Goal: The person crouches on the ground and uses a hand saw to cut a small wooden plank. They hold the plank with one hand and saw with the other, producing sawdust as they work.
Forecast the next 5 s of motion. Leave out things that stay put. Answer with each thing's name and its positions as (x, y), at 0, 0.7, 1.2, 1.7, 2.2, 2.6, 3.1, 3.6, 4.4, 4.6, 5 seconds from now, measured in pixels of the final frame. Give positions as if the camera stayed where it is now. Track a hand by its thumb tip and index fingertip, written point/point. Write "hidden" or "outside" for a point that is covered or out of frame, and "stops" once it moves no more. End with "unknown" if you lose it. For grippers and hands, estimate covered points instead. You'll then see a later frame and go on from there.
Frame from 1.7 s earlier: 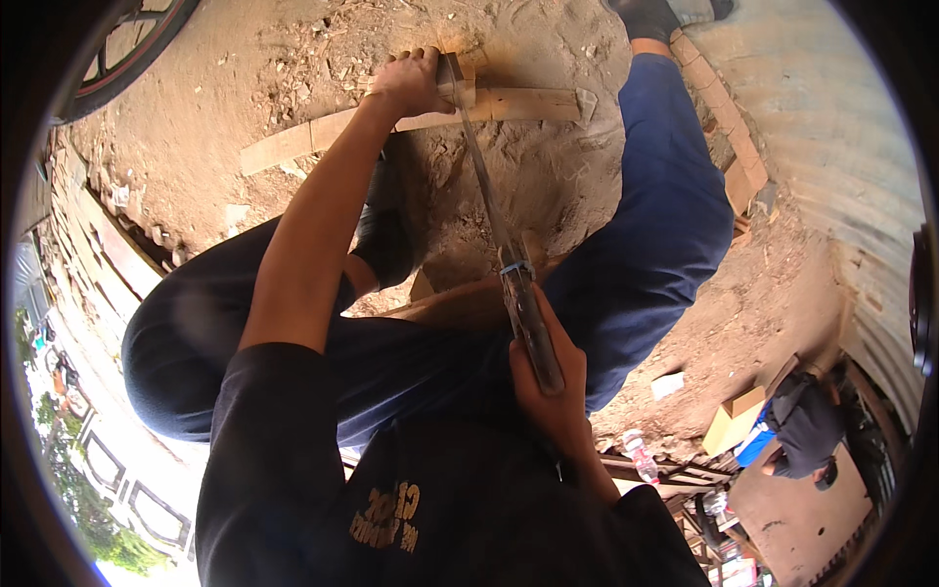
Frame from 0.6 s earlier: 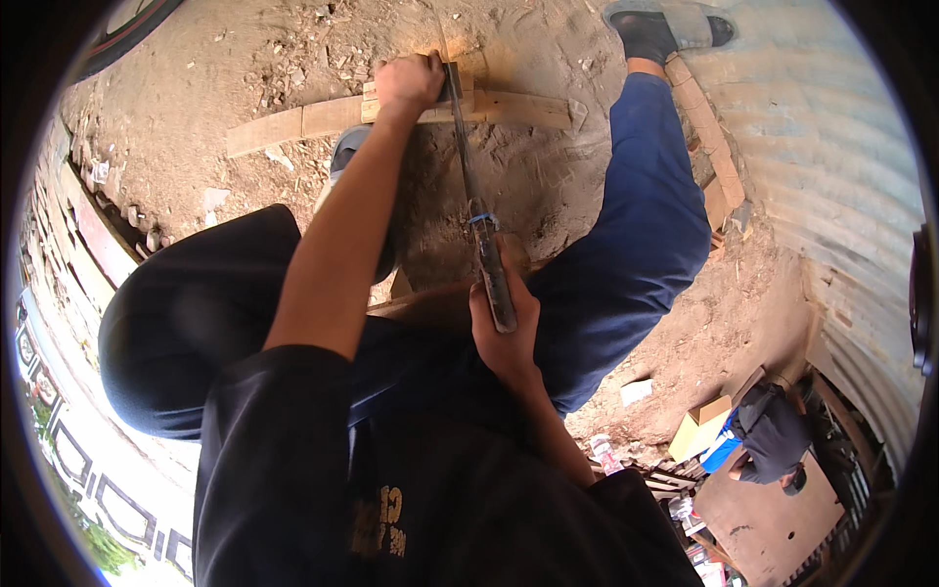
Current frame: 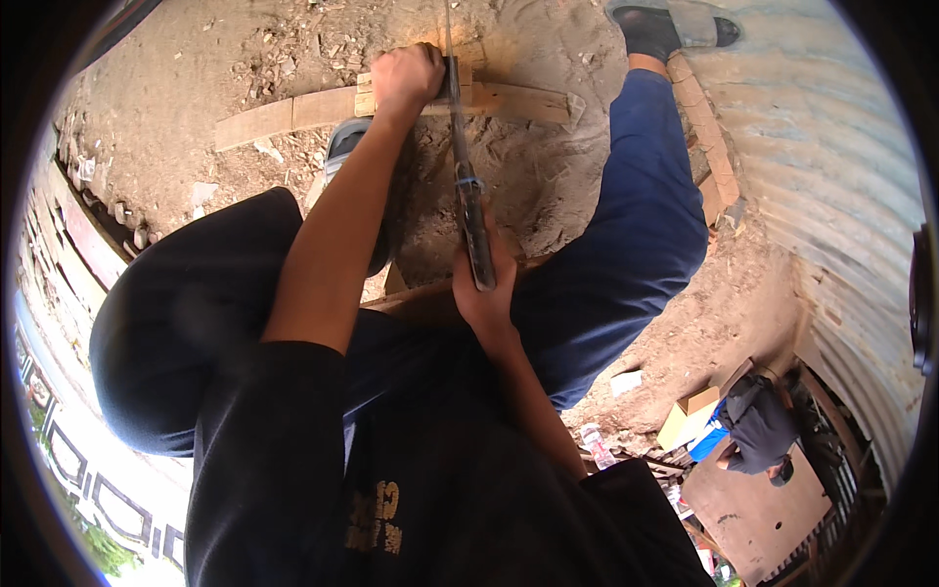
hand saw with dark handle: (464, 167) (462, 130) (459, 157) (483, 206) (478, 211) (473, 220) (484, 279) (485, 211) (487, 241) (485, 208) (485, 200)
small dark wooden block: (445, 76) (434, 72) (436, 84) (447, 84) (433, 75) (433, 77) (417, 71) (424, 71) (417, 75) (422, 69) (425, 68)
left hand: (435, 51)/(417, 66) (421, 46)/(402, 57) (432, 50)/(403, 65) (432, 49)/(413, 64) (422, 46)/(401, 59) (425, 44)/(401, 55) (417, 41)/(389, 52) (418, 47)/(390, 55) (412, 49)/(384, 63) (411, 41)/(384, 54) (418, 43)/(391, 51)
right hand: (464, 244)/(481, 197) (462, 212)/(474, 163) (457, 235)/(477, 185) (486, 276)/(503, 229) (484, 314)/(502, 258) (465, 325)/(498, 256) (482, 374)/(508, 310) (467, 314)/(510, 244) (482, 356)/(517, 282) (475, 327)/(499, 257) (478, 315)/(502, 249)

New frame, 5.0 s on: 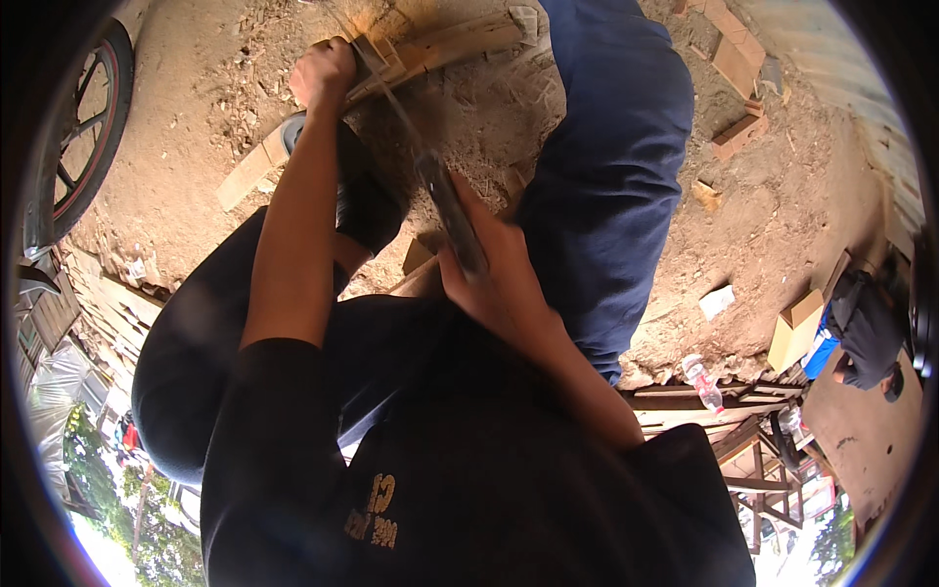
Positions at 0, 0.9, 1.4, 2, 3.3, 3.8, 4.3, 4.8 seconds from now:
hand saw with dark handle: (423, 151) (442, 227) (443, 154) (454, 192) (455, 181) (449, 183) (426, 137) (455, 215)
small dark wooden block: (362, 57) (342, 60) (387, 41) (395, 35) (406, 29) (387, 31) (389, 34) (375, 38)
left hand: (339, 43)/(327, 60) (333, 51)/(331, 52) (350, 44)/(347, 46) (356, 40)/(352, 42) (359, 33)/(359, 36) (360, 39)/(357, 40) (369, 22)/(361, 28) (346, 30)/(339, 36)
right hand: (463, 268)/(464, 191) (483, 295)/(476, 224) (493, 264)/(483, 192) (487, 287)/(483, 212) (480, 260)/(473, 190) (487, 288)/(480, 216) (474, 243)/(474, 173) (481, 283)/(474, 221)

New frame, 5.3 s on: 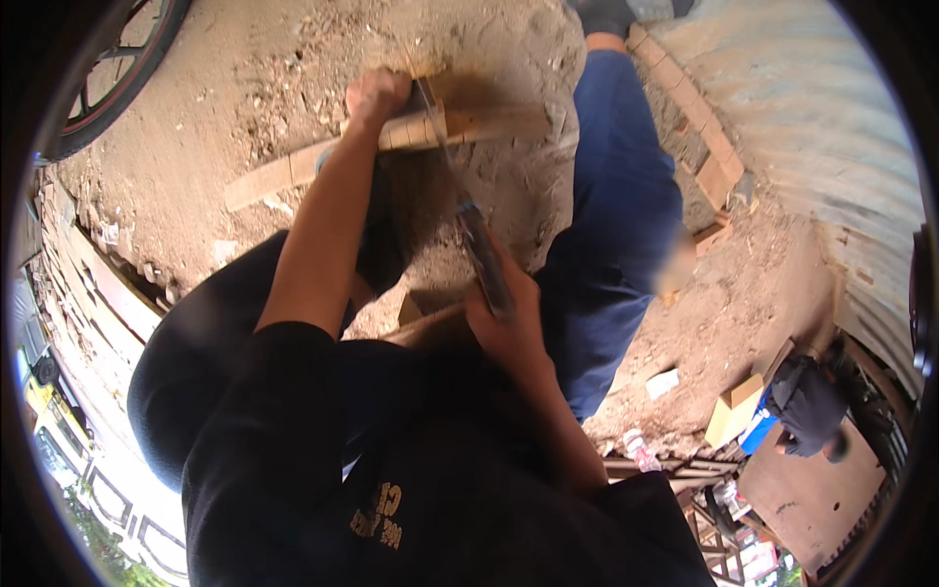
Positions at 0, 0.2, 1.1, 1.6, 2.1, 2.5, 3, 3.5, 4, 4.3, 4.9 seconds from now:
hand saw with dark handle: (464, 198) (462, 230) (452, 207) (435, 151) (452, 208) (443, 205) (432, 153) (435, 175) (449, 223) (443, 222) (436, 148)
right hand: (472, 300)/(489, 236) (478, 326)/(491, 263) (466, 278)/(471, 228) (451, 236)/(461, 188) (459, 260)/(465, 216) (450, 264)/(458, 213) (440, 236)/(453, 183) (440, 253)/(455, 197) (452, 278)/(462, 226) (443, 278)/(453, 225) (447, 228)/(456, 173)

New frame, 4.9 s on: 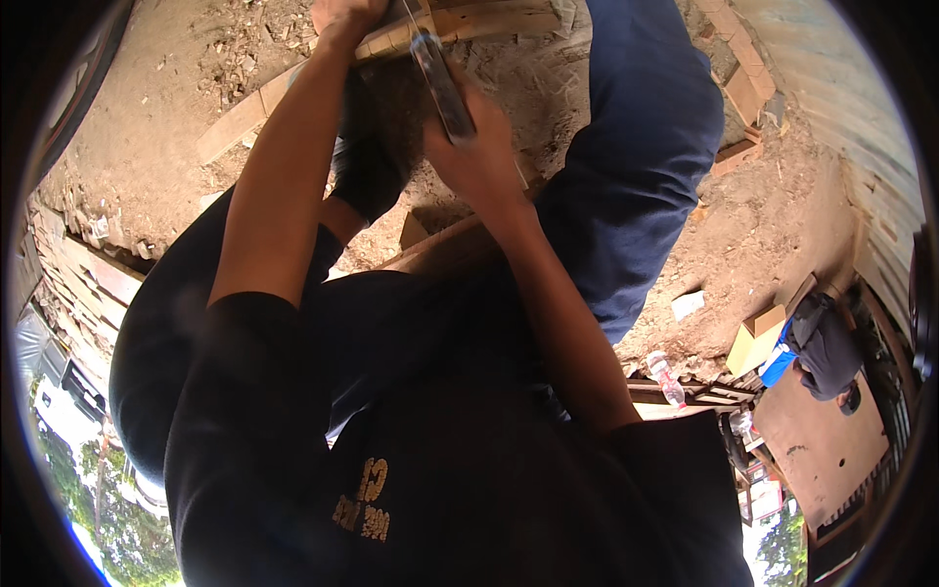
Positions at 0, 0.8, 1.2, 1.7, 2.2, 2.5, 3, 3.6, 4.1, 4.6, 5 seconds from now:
hand saw with dark handle: (424, 44) (428, 59) (434, 89) (437, 104) (443, 80) (449, 88) (459, 96) (456, 92) (449, 96) (478, 175) (499, 212)
small dark wooden block: (396, 9) (400, 11) (394, 10) (393, 10) (387, 25) (390, 27) (397, 26) (398, 25) (399, 14) (391, 19) (383, 18)
left hand: outside outside outside/(360, 0) outside (399, 59)/(359, 3) (405, 65)/(366, 11) (405, 52)/(373, 12) (392, 51)/(370, 9) (387, 41)/(370, 5) (394, 43)/(364, 8) (386, 41)/(358, 5)
right hand: (445, 132)/(452, 70) (445, 156)/(459, 87) (451, 179)/(459, 114) (451, 196)/(461, 134) (449, 154)/(452, 148) (456, 160)/(461, 155) (464, 157)/(468, 158) (476, 160)/(476, 122) (468, 184)/(482, 136) (485, 250)/(501, 190) (501, 289)/(518, 232)

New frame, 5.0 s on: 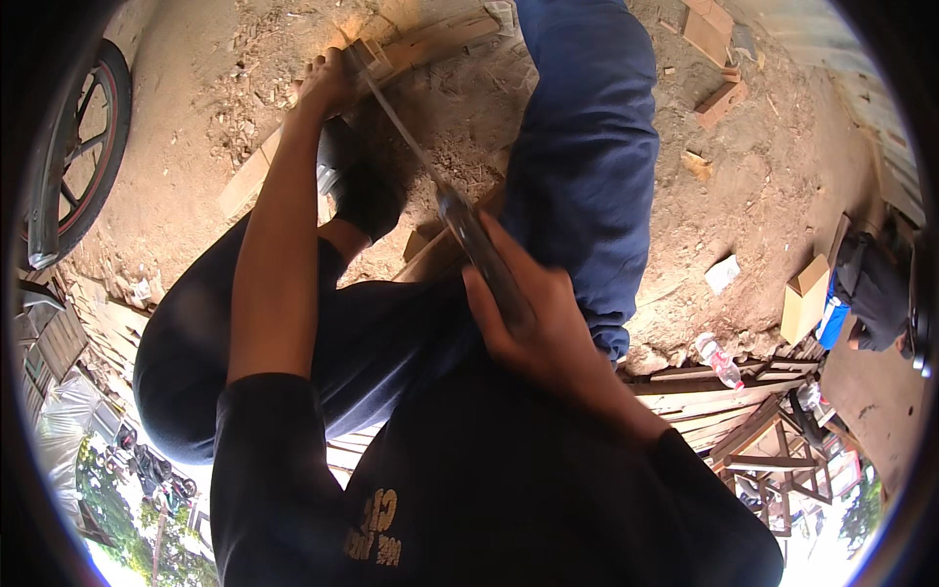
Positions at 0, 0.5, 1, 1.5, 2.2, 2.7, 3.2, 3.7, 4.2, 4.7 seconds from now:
hand saw with dark handle: (442, 185) (440, 175) (425, 143) (467, 214) (451, 175) (425, 178) (399, 109) (425, 155) (429, 143) (392, 91)
right hand: (461, 256)/(465, 199) (467, 258)/(473, 207) (454, 227)/(460, 176) (477, 283)/(485, 230) (488, 245)/(485, 178) (477, 263)/(467, 206) (446, 208)/(438, 147) (463, 223)/(454, 167) (465, 218)/(455, 163) (438, 168)/(425, 118)

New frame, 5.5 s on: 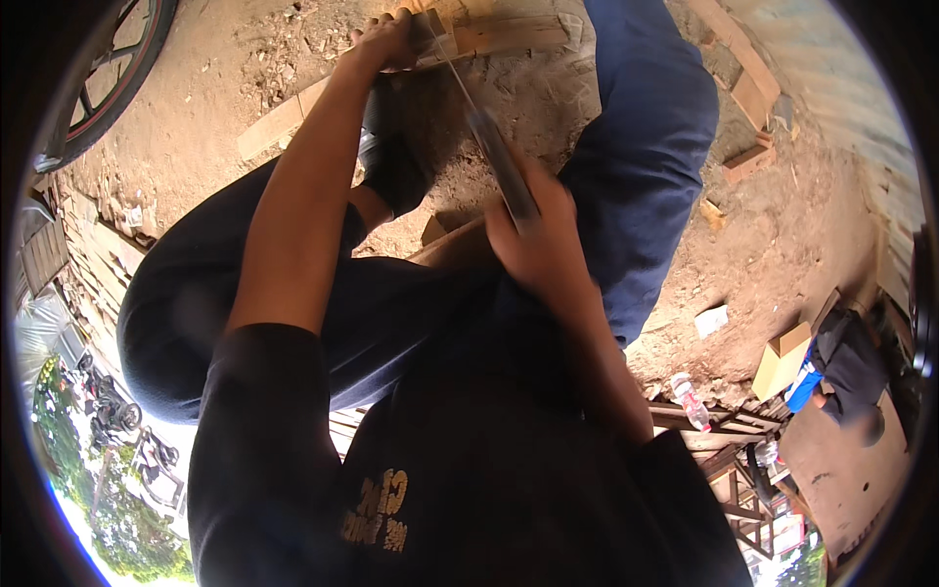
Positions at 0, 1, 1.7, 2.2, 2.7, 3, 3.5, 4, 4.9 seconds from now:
hand saw with dark handle: (475, 112) (571, 49) (559, 45) (535, 111) (533, 132) (527, 128) (525, 128) (508, 112) (495, 97)
left hand: (407, 57)/(400, 18) (429, 48)/(397, 9) (443, 33)/(399, 23) (435, 36)/(404, 15) (446, 33)/(404, 13) stops
right hand: (502, 204)/(504, 144) (593, 110)/(576, 83) (576, 102)/(563, 79) (559, 180)/(560, 141) (561, 207)/(562, 168) (552, 202)/(555, 167) (551, 199)/(555, 162) (535, 182)/(540, 145) (512, 147)/(514, 117)

